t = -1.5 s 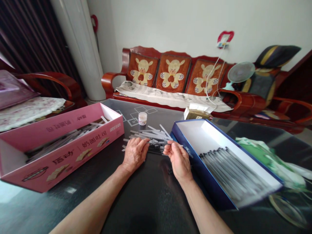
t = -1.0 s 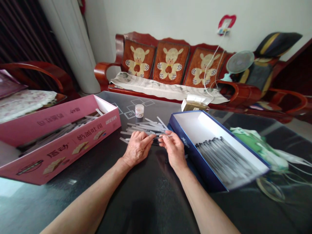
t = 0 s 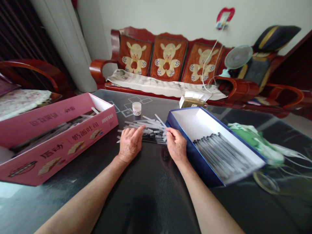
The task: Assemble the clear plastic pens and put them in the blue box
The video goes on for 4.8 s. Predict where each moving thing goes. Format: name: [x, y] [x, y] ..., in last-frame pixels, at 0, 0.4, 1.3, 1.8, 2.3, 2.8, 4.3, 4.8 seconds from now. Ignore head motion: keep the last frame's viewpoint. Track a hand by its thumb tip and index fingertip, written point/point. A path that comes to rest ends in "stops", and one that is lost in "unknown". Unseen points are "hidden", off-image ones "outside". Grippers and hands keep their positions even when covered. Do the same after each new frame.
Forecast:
clear plastic pen: [143, 129] [144, 129] [149, 135] [150, 136] [150, 136] [151, 137] [150, 138] [143, 135]
left hand: [142, 134]/[144, 127] [142, 134]/[145, 128] [147, 138]/[149, 134] [149, 140]/[152, 136] [149, 140]/[151, 138] [150, 141]/[153, 139] [150, 141]/[152, 139] [144, 134]/[144, 137]
right hand: [168, 133]/[164, 129] [168, 157]/[161, 156] [154, 138]/[155, 136] [154, 138]/[155, 136] [153, 139]/[153, 137] [155, 140]/[154, 138] [155, 138]/[153, 143] [159, 134]/[156, 138]

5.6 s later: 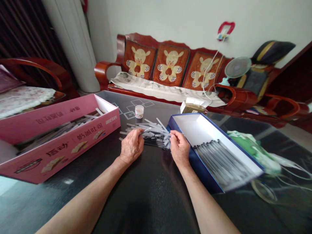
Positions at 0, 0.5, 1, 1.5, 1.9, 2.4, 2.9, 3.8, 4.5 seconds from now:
clear plastic pen: [144, 131] [143, 131] [142, 131] [150, 134] [152, 139] [151, 140] [151, 141] [152, 141] [157, 139]
translucent pen cap: hidden hidden hidden [161, 139] [160, 140] [156, 140] [155, 142] [155, 142] hidden
left hand: [141, 136]/[144, 132] [142, 135]/[143, 131] [141, 135]/[142, 132] [146, 139]/[150, 133] [151, 143]/[155, 138] [151, 143]/[151, 144] [151, 144]/[151, 145] [149, 145]/[154, 145] [150, 145]/[157, 134]
right hand: [173, 135]/[170, 132] [163, 140]/[160, 133] [151, 134]/[150, 134] [162, 140]/[160, 138] [160, 139]/[160, 139] [157, 140]/[156, 138] [156, 141]/[155, 140] [156, 141]/[157, 140] [160, 144]/[156, 143]

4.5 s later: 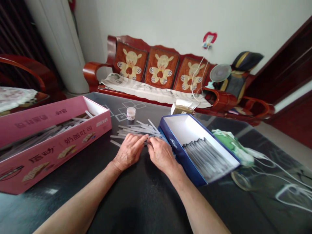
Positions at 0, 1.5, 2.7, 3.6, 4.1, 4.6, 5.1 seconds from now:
clear plastic pen: hidden hidden hidden [147, 144] [155, 135] [151, 135] [146, 136]
left hand: [141, 145]/[148, 135] [117, 131]/[118, 126] [127, 134]/[130, 129] [130, 134]/[132, 131] [136, 137]/[138, 134] [139, 141]/[142, 137] [139, 140]/[141, 137]
right hand: [150, 145]/[146, 143] [130, 153]/[131, 153] [143, 147]/[142, 147] [151, 139]/[145, 134] [151, 135]/[147, 134] [148, 136]/[149, 134] [155, 132]/[155, 133]

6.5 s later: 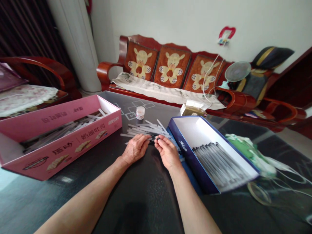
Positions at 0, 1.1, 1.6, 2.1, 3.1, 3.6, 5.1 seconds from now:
clear plastic pen: [153, 138] [151, 139] [152, 140] [152, 140] [152, 140] [152, 139] [145, 132]
left hand: [148, 141]/[151, 137] [149, 142]/[152, 138] [151, 143]/[154, 140] [150, 143]/[152, 142] [151, 144]/[152, 142] [151, 143]/[152, 143] [144, 136]/[147, 133]
right hand: [159, 139]/[159, 135] [153, 141]/[152, 138] [154, 140]/[153, 143] [156, 141]/[153, 142] [156, 140]/[153, 144] [155, 139]/[153, 145] [165, 143]/[164, 140]

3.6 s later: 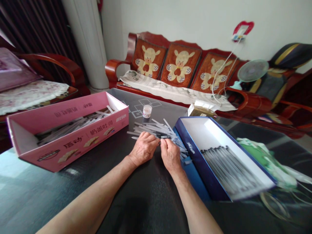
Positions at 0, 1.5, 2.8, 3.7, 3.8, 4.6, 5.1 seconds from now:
clear plastic pen: [159, 140] [153, 131] [159, 143] [157, 142] [157, 141] [159, 140] [244, 170]
left hand: [159, 144]/[160, 144] [152, 136]/[155, 132] [158, 146]/[162, 141] [159, 144]/[159, 145] [158, 144]/[158, 144] [158, 144]/[160, 136] [146, 134]/[147, 124]
right hand: [163, 140]/[160, 146] [172, 144]/[171, 141] [173, 141]/[170, 140] [169, 137]/[166, 134] [169, 137]/[165, 134] [163, 144]/[159, 141] [243, 165]/[239, 165]

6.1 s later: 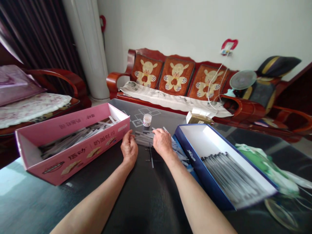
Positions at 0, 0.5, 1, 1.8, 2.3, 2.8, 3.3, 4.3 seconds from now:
pile of clear pen barrels: [148, 138] [152, 138] [155, 144] [156, 150] [160, 151] [160, 151] [155, 150] [163, 154]
left hand: [131, 137]/[132, 131] [133, 137]/[135, 132] [146, 143]/[149, 138] [148, 143]/[150, 140] [147, 143]/[150, 140] [141, 138]/[143, 134] [139, 137]/[141, 132] [151, 142]/[151, 136]
right hand: [155, 136]/[152, 133] [161, 131]/[159, 132] [162, 139]/[159, 139] [164, 147]/[160, 143] [171, 177]/[167, 167] [176, 146]/[173, 147] [159, 141]/[158, 142] [174, 162]/[172, 162]

